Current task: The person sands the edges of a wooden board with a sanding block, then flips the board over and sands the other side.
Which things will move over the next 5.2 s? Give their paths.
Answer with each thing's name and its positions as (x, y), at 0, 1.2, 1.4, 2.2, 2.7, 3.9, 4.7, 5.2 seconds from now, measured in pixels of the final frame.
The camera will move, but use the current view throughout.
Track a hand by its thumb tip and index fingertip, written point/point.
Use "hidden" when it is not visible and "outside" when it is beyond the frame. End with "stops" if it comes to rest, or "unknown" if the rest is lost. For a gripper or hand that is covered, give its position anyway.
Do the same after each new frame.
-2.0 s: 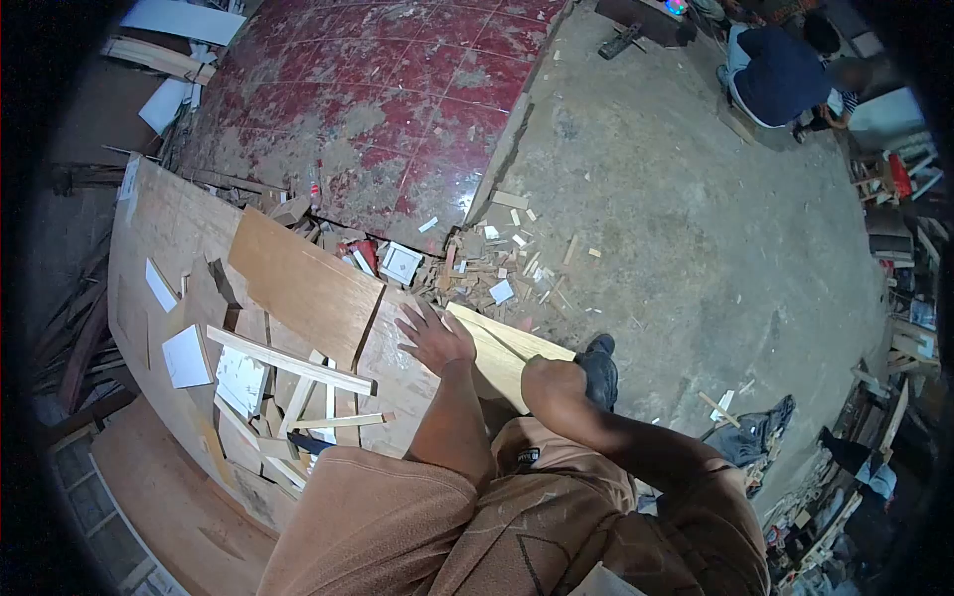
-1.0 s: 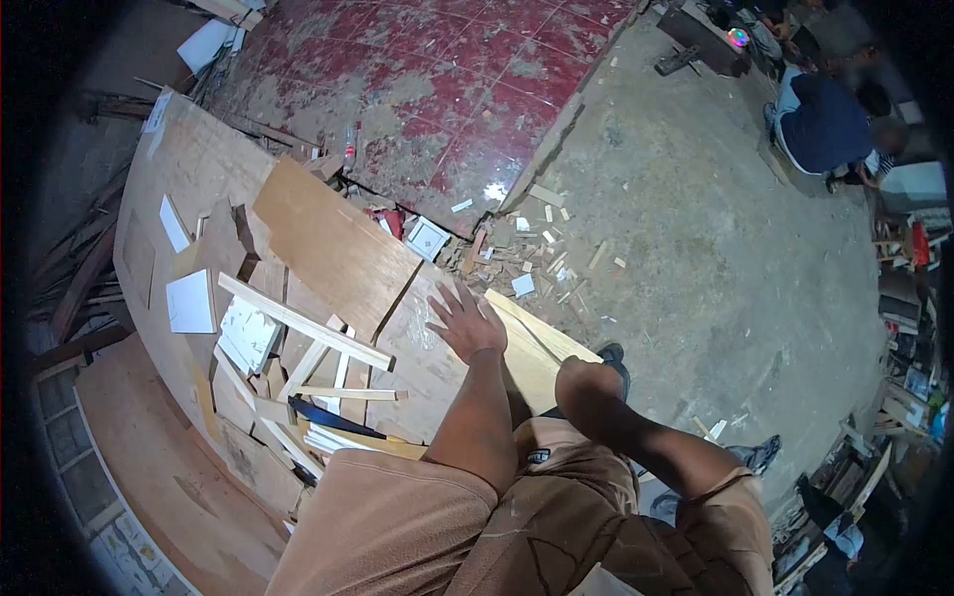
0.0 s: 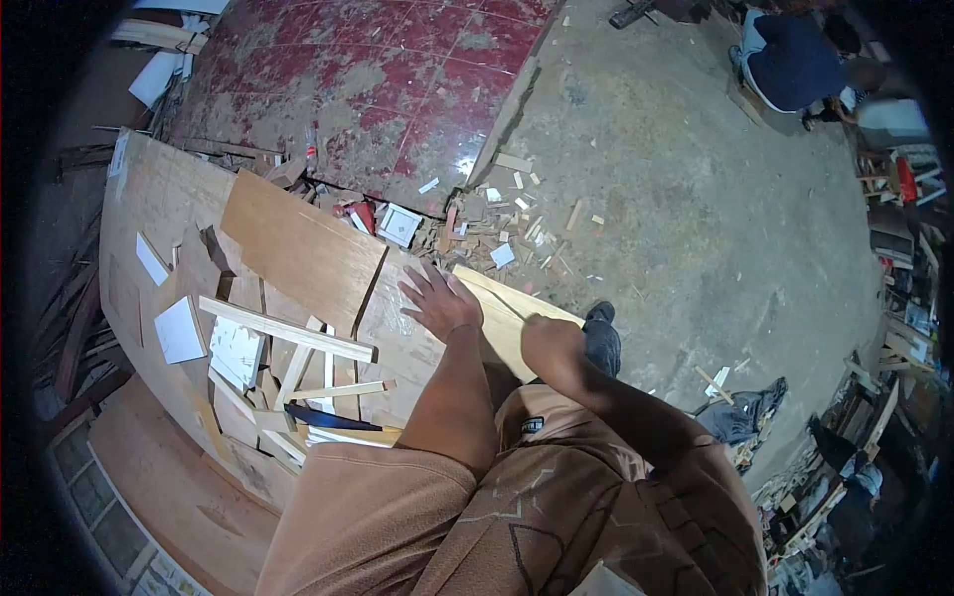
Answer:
hand saw with thin blade: (511, 308) (528, 318) (500, 297) (545, 325) (530, 312) (518, 309) (515, 312) (503, 299)
right hand: (533, 336)/(538, 334) (555, 349)/(560, 349) (522, 316)/(526, 316) (578, 350)/(583, 346) (558, 335)/(562, 331) (542, 333)/(548, 338) (542, 330)/(547, 324) (526, 319)/(531, 315)

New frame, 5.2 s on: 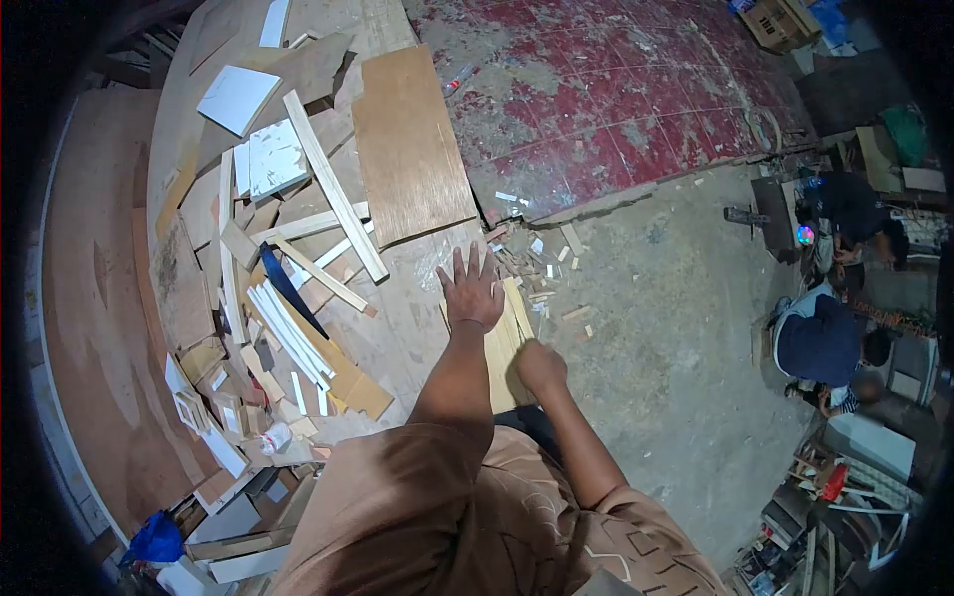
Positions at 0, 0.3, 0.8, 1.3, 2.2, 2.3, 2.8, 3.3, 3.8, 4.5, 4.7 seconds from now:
hand saw with thin blade: (520, 329) (537, 366) (519, 342) (547, 377) (527, 348) (538, 375) (532, 366) (527, 360) (545, 377) (537, 369) (525, 341)
right hand: (526, 357)/(528, 357) (546, 403)/(552, 405) (524, 376)/(530, 371) (554, 415)/(560, 412) (528, 376)/(533, 375) (540, 406)/(547, 405) (537, 397)/(541, 395) (531, 389)/(535, 390) (551, 416)/(559, 414) (542, 391)/(548, 400) (523, 356)/(531, 364)

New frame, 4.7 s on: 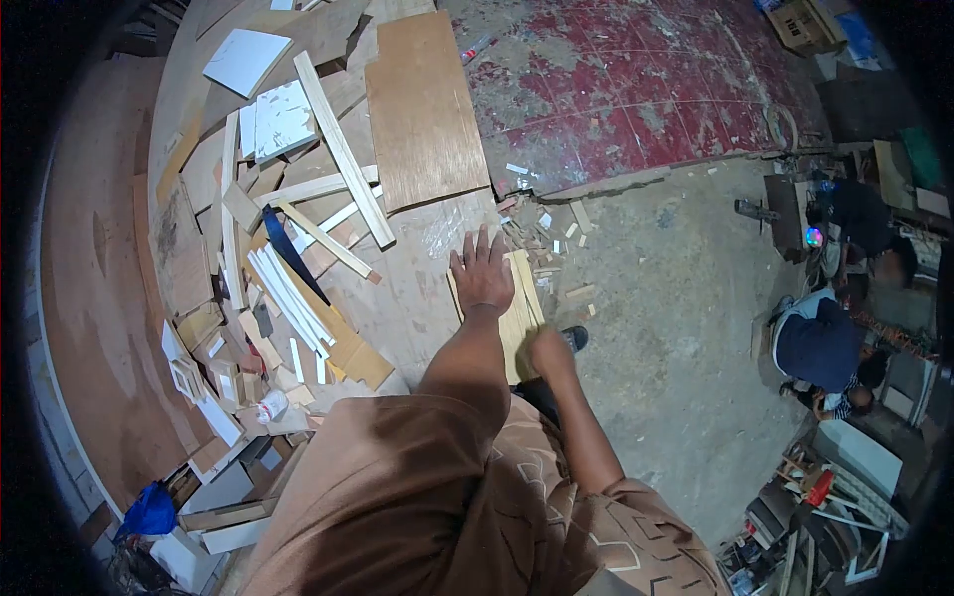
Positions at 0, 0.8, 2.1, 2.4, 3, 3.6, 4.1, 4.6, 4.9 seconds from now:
hand saw with thin blade: (532, 316) (535, 335) (552, 353) (526, 305) (538, 339) (543, 350) (535, 330) (533, 322) (546, 343)
right hand: (530, 331)/(536, 339) (538, 360)/(542, 365) (558, 391)/(564, 391) (529, 342)/(530, 343) (539, 366)/(543, 371) (546, 389)/(551, 390) (535, 362)/(541, 363) (528, 359)/(540, 359) (555, 378)/(562, 378)

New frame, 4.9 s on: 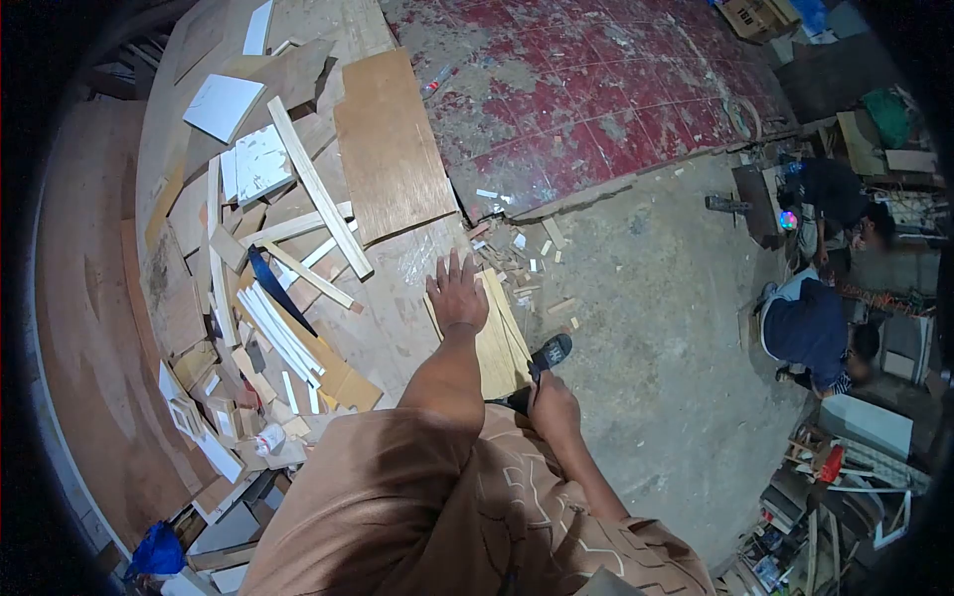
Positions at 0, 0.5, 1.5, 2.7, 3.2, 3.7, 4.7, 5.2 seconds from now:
hand saw with thin blade: (523, 353) (513, 343) (504, 325) (519, 356) (521, 356) (513, 349) (530, 363) (507, 334)
right hand: (535, 386)/(542, 385) (522, 371)/(525, 371) (511, 349)/(514, 351) (531, 381)/(531, 383) (530, 382)/(530, 384) (522, 375)/(523, 377) (545, 395)/(546, 396) (514, 357)/(516, 359)

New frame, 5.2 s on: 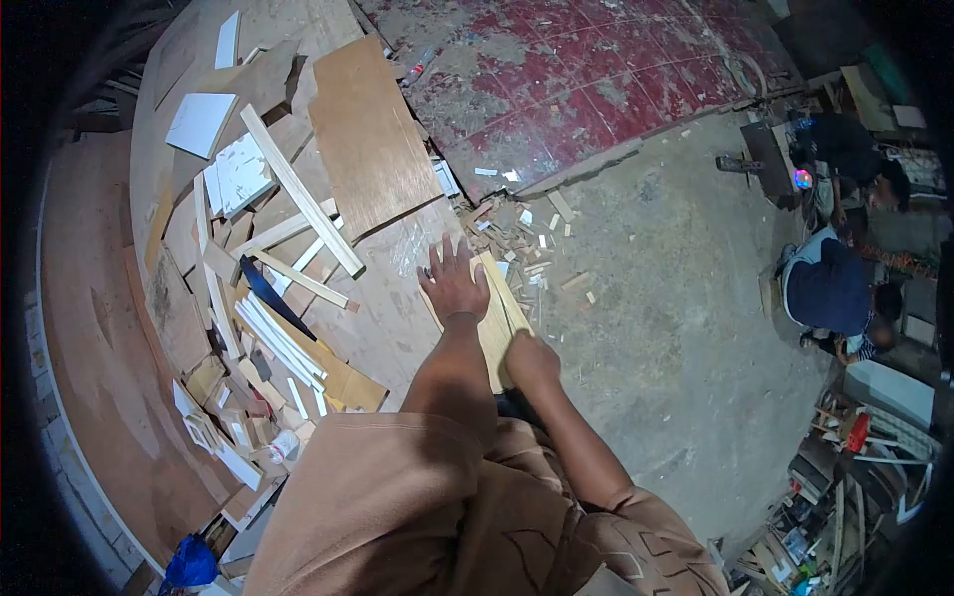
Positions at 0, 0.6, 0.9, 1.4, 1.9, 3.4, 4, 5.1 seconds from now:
hand saw with thin blade: (510, 320) (509, 315) (532, 355) (530, 347) (506, 316) (535, 365) stops
right hand: (519, 345)/(522, 346) (519, 343)/(521, 344) (549, 391)/(552, 389) (541, 380)/(546, 379) (513, 338)/(514, 343) (549, 402)/(556, 400) (549, 399)/(552, 395) (546, 395)/(548, 393)

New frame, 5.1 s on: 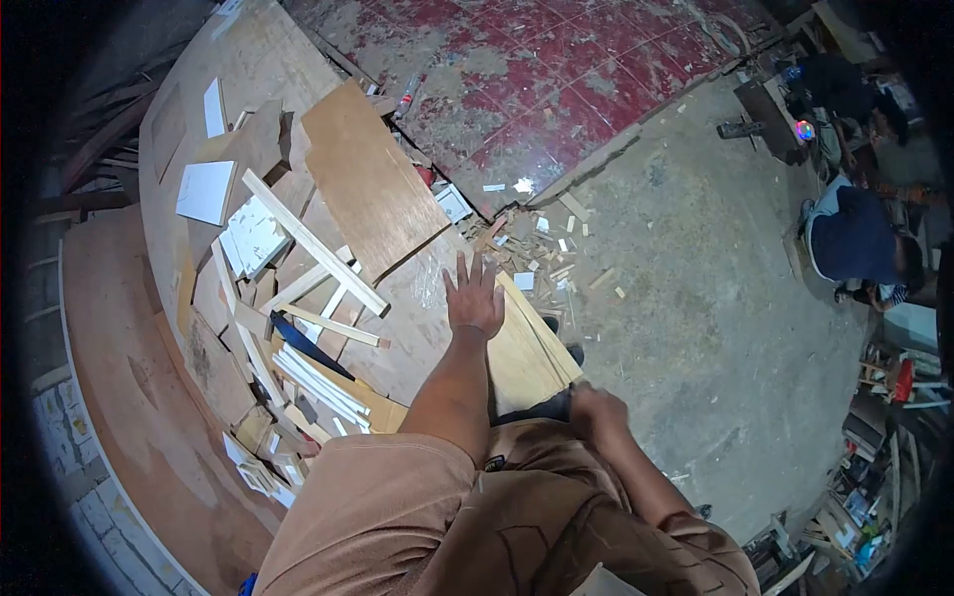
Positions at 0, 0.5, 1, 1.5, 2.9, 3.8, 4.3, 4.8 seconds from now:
hand saw with thin blade: (560, 370) (542, 336) (523, 321) (539, 342) (562, 371) (525, 320) (543, 346) (547, 357)
right hand: (579, 403)/(582, 400) (557, 363)/(561, 354) (534, 346)/(536, 345) (548, 375)/(554, 377) (579, 397)/(582, 394) (534, 343)/(536, 338) (552, 368)/(554, 367) (561, 381)/(564, 380)

